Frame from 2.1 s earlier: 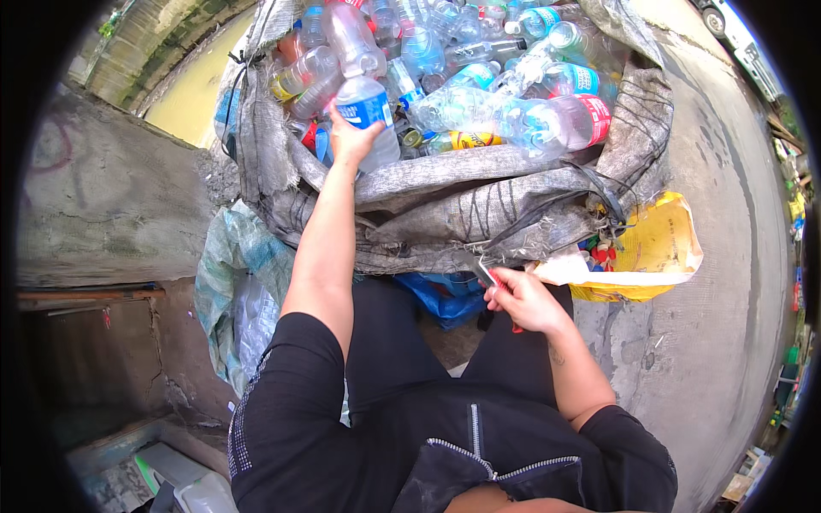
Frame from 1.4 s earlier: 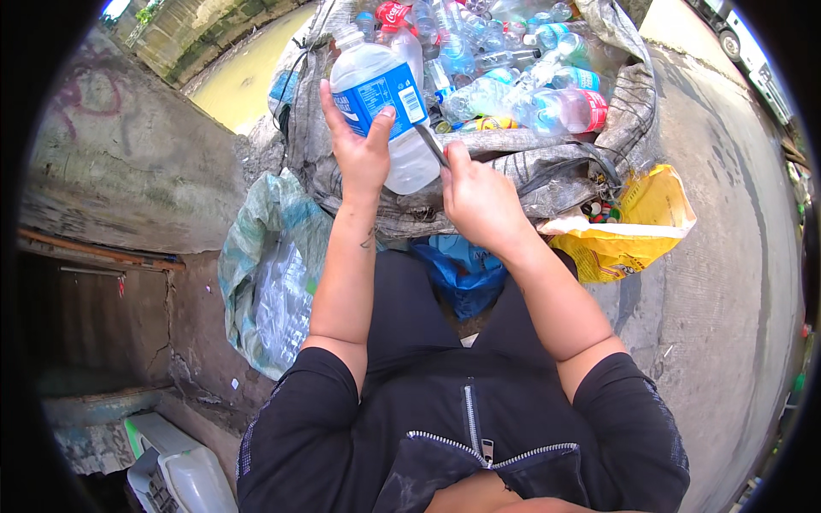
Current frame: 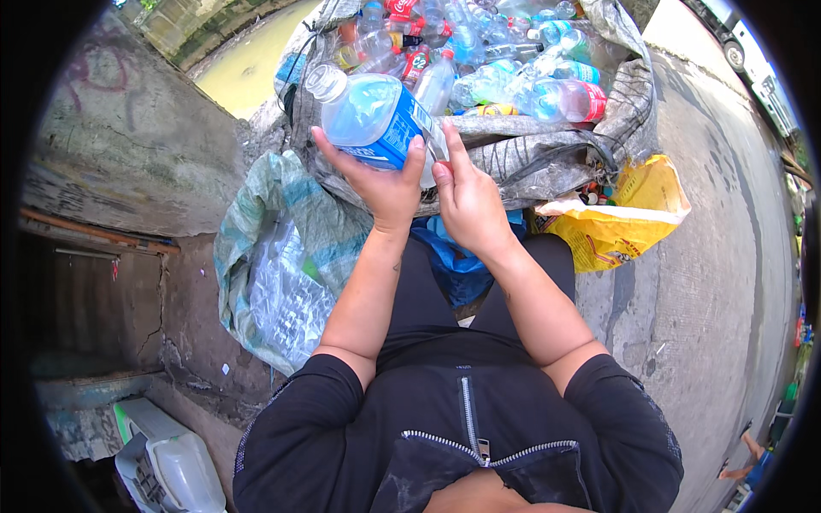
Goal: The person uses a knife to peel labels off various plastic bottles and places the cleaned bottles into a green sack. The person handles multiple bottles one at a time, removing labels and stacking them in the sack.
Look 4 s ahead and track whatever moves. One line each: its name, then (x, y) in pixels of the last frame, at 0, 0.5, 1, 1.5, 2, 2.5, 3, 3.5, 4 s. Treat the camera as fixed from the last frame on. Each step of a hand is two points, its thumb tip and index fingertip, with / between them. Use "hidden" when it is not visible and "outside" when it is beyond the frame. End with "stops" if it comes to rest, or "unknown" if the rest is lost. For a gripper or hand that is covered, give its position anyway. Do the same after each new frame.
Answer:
red and black utility knife: (440, 159) (448, 206) (460, 195) (482, 174) (488, 185) (570, 197) (578, 221) (355, 205) (355, 229)
large square clear bottle: (377, 123) (377, 123) (394, 131) (412, 159) (446, 174) (539, 181) (566, 178) (286, 247) (283, 207)
dark blue bottle label: (391, 133) (393, 136) (399, 139) (442, 143) (431, 172) (456, 216) (480, 245) hidden hidden
left hand: (424, 143)/(314, 132) (416, 143)/(322, 126) (418, 152)/(340, 123) (374, 152)/(408, 134) (403, 143)/(447, 138) (459, 228)/(460, 209) (471, 266)/(478, 251) (277, 253)/(260, 243) (239, 263)/(216, 276)
right hand: (436, 168)/(453, 121) (433, 151)/(429, 124) (443, 152)/(433, 136) (447, 154)/(468, 135) (454, 217)/(472, 142) (532, 218)/(566, 160) (551, 212)/(572, 163) (331, 231)/(344, 203) (328, 237)/(349, 205)

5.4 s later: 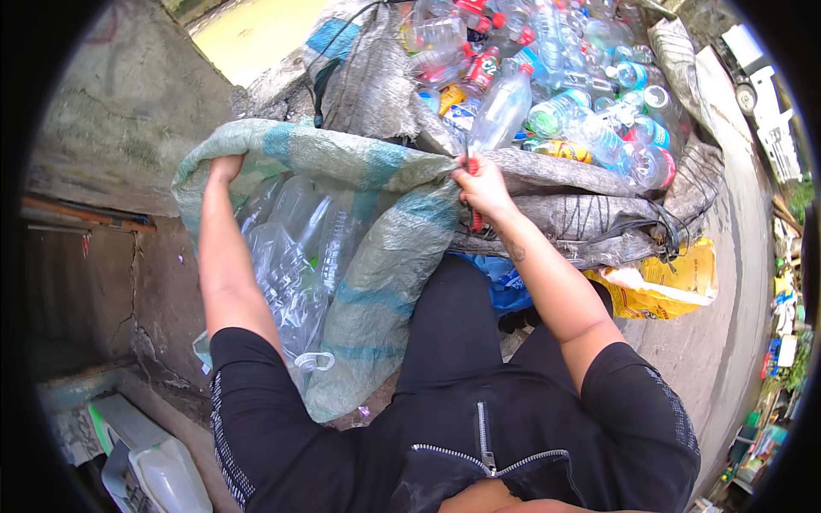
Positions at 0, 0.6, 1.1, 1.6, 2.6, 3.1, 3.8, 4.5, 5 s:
red and black utility knife: (473, 180) (566, 271) (665, 195) (595, 227) (660, 243) (701, 276) (665, 292) (605, 253) (627, 242)
frosted bottle with red neck ring: (502, 110) (501, 102) (551, 151) (492, 267) (320, 233) (312, 277) stops
red bottle cap: (526, 69) (528, 66) (628, 121) (573, 235) (639, 231) (691, 271) hidden hidden hidden
clear ribbed water bottle: (577, 128) (577, 128) (577, 128) (577, 128) (577, 128) (577, 128) (551, 134) (528, 162) (562, 194)
turquoise bottle label: hidden hidden hidden hidden hidden hidden (565, 135) (538, 137) (572, 162)
green striped woven sack: (321, 256) (316, 274) stops
left hand: (247, 150)/(242, 139) (506, 135)/(464, 83) (505, 199)/(513, 108) (452, 312)/(446, 242) (327, 283)/(286, 230) (316, 251)/(263, 222) (531, 162)/(513, 124) (550, 248)/(528, 175) (572, 279)/(564, 208)
right hand: (450, 171)/(453, 166) (558, 276)/(544, 246) (660, 176)/(641, 159) (561, 233)/(562, 232) (639, 247)/(651, 226) (687, 277)/(700, 265) (666, 288)/(659, 279) (608, 263)/(609, 245) (624, 244)/(645, 200)

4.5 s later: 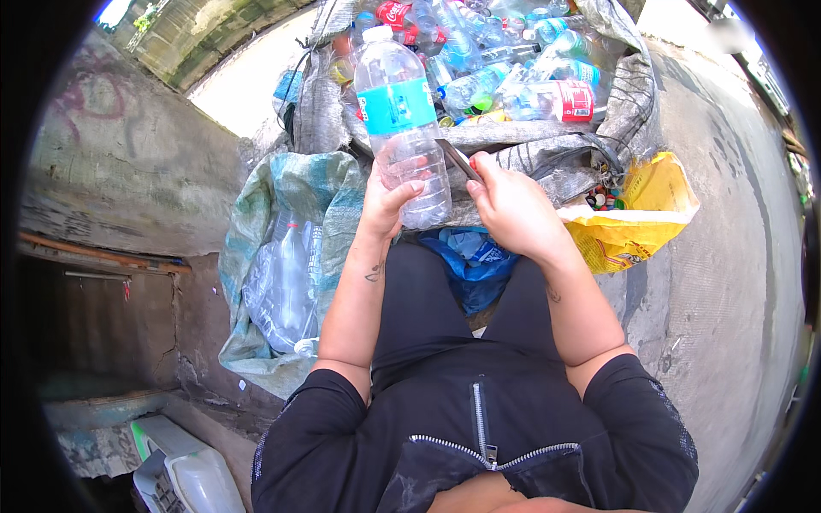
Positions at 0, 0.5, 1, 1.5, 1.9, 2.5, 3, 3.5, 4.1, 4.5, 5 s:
red and black utility knife: (470, 171) (480, 151) (523, 164) (517, 206) (553, 188) (605, 162) (527, 258) (443, 159) (415, 170) (409, 171) (404, 182)
clear ribbed water bottle: (402, 128) (432, 142) (454, 166) (479, 191) (484, 199) (416, 173) (322, 204) (355, 217) (329, 241) (328, 245) (322, 267)
turquoise bottle label: (396, 106) (426, 112) (452, 140) (475, 177) (477, 181) (550, 142) (481, 242) (462, 244) stops
left hand: (421, 184)/(404, 138) (442, 203)/(441, 152) (424, 233)/(462, 180) (423, 246)/(485, 210) (430, 258)/(484, 220) (404, 222)/(390, 177) (329, 259)/(310, 223) (358, 257)/(337, 217) (340, 272)/(324, 232) (351, 281)/(333, 233) (340, 305)/(348, 253)
right hand: (473, 178)/(476, 163) (474, 153)/(483, 109) (520, 127)/(503, 113) (501, 143)/(493, 138) (518, 133)/(518, 131) (585, 148)/(584, 146) (496, 245)/(497, 243) (416, 165)/(434, 183) (389, 180)/(416, 195) (382, 182)/(415, 190) (390, 207)/(409, 206)

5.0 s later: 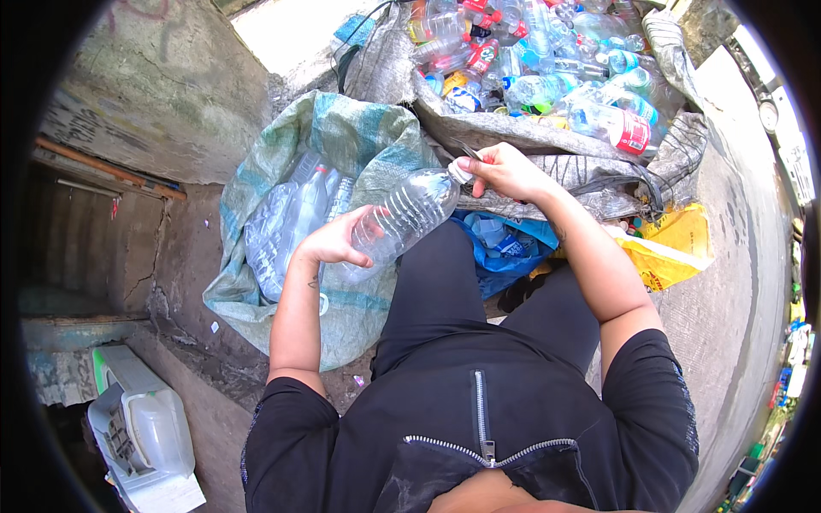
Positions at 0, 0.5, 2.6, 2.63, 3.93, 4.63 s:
red and black utility knife: (476, 156) (488, 171) (684, 209) (681, 211) (398, 226) (483, 209)
clear ribbed water bottle: (405, 218) (412, 226) (305, 179) (309, 197) stops
green striped woven sack: (316, 224) (316, 224) (316, 224) (316, 224) (317, 243) (313, 266)
left hand: (368, 265)/(388, 213) (367, 273)/(393, 227) (307, 189)/(292, 188) (309, 197)/(293, 195) (285, 344)/(277, 346) (286, 394)/(282, 379)
right hand: (458, 177)/(471, 182) (475, 198)/(473, 190) (676, 211)/(685, 208) (676, 218)/(684, 213) (398, 223)/(389, 222) (487, 214)/(479, 207)

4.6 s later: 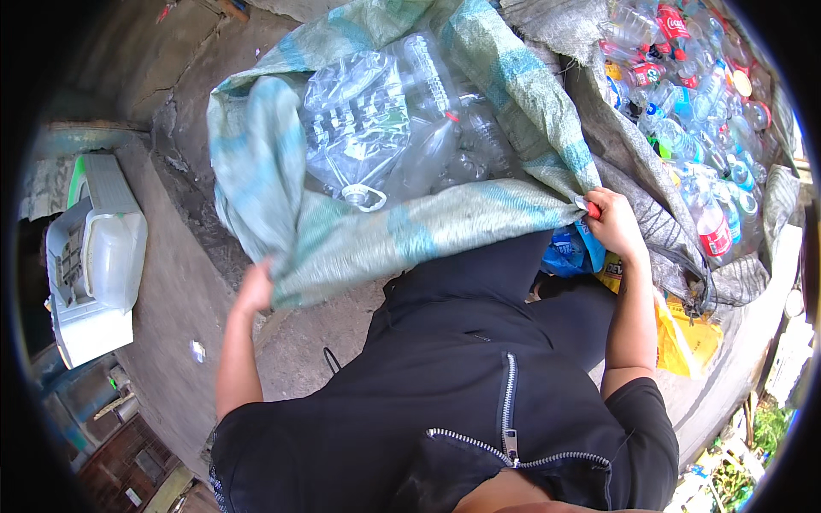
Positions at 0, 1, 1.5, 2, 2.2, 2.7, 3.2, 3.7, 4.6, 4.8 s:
red and black utility knife: (591, 209) (612, 257) (631, 326) (717, 273) (719, 264) (714, 273) (691, 277) (710, 252) (703, 245) (681, 230)
large clear Coca-Cola bottle: (707, 221) (707, 221) (705, 221) (713, 186) (710, 213) (694, 198) (687, 178) (682, 201) (688, 174) (692, 174)
red Coca-Cola label: (715, 232) (715, 232) (710, 229) (728, 188) (723, 213) (702, 206) (707, 175) (698, 211) (684, 196) (648, 184)
green striped woven sack: (391, 151) (445, 114) stops
left hand: (273, 269)/(276, 250) (573, 106)/(578, 59) (690, 220)/(717, 198) (697, 206)/(698, 187) (677, 208)/(681, 195) (653, 263)/(674, 189) (653, 236)/(674, 173) (633, 255)/(672, 212) (631, 198)/(662, 136) (629, 202)/(669, 157)
right hand: (592, 216)/(589, 204) (606, 264)/(613, 255) (628, 322)/(623, 318) (724, 272)/(723, 254) (716, 256)/(734, 243) (721, 272)/(705, 264) (688, 287)/(694, 267) (707, 261)/(712, 234) (706, 221)/(714, 210) (691, 210)/(689, 196)

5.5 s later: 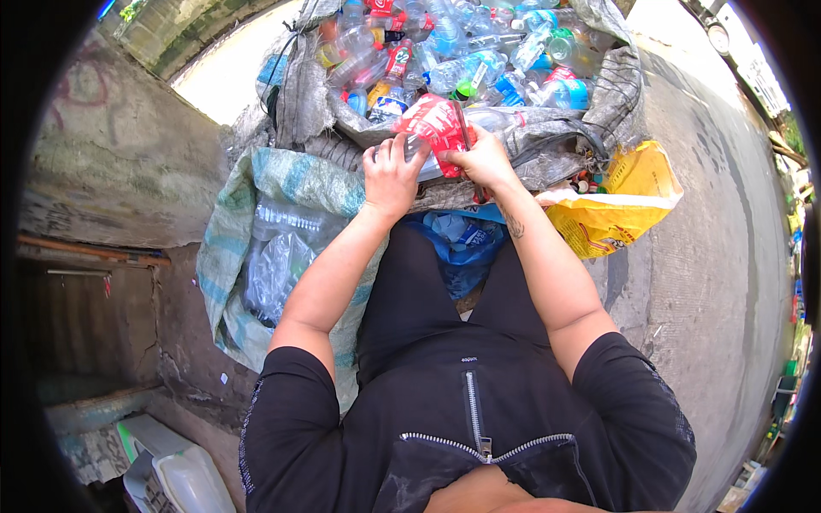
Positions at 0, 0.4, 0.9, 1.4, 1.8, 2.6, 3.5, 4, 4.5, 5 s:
red and black utility knife: (468, 141) (480, 143) (469, 231) hidden hidden hidden (484, 108) (455, 163) stops
large clear Coca-Cola bottle: (455, 135) (461, 137) (277, 172) (313, 272) hidden hidden hidden hidden hidden hidden
red Coca-Cola label: (434, 132) (449, 139) (446, 216) (478, 239) (470, 226) (467, 262) (464, 225) (464, 225) (464, 225) hidden
clear water bottle with turquoise label: (464, 73) (464, 73) (464, 73) (464, 73) (464, 73) (464, 73) (420, 96) (381, 131) (390, 144) (396, 151)
left hand: (409, 176)/(423, 140) (421, 187)/(415, 129) (304, 237)/(250, 204) (292, 269)/(256, 252) (428, 203)/(426, 179) (406, 97)/(395, 79) (389, 168)/(410, 125) (367, 231)/(396, 154) (356, 237)/(414, 165) (380, 251)/(420, 170)
right hand: (438, 152)/(454, 123) (461, 137)/(454, 133) (463, 238)/(467, 238) (483, 262)/(480, 260) (468, 213)/(471, 199) (483, 226)/(484, 218) (482, 104)/(474, 94) (459, 179)/(462, 167) (448, 174)/(447, 128) (445, 164)/(458, 111)

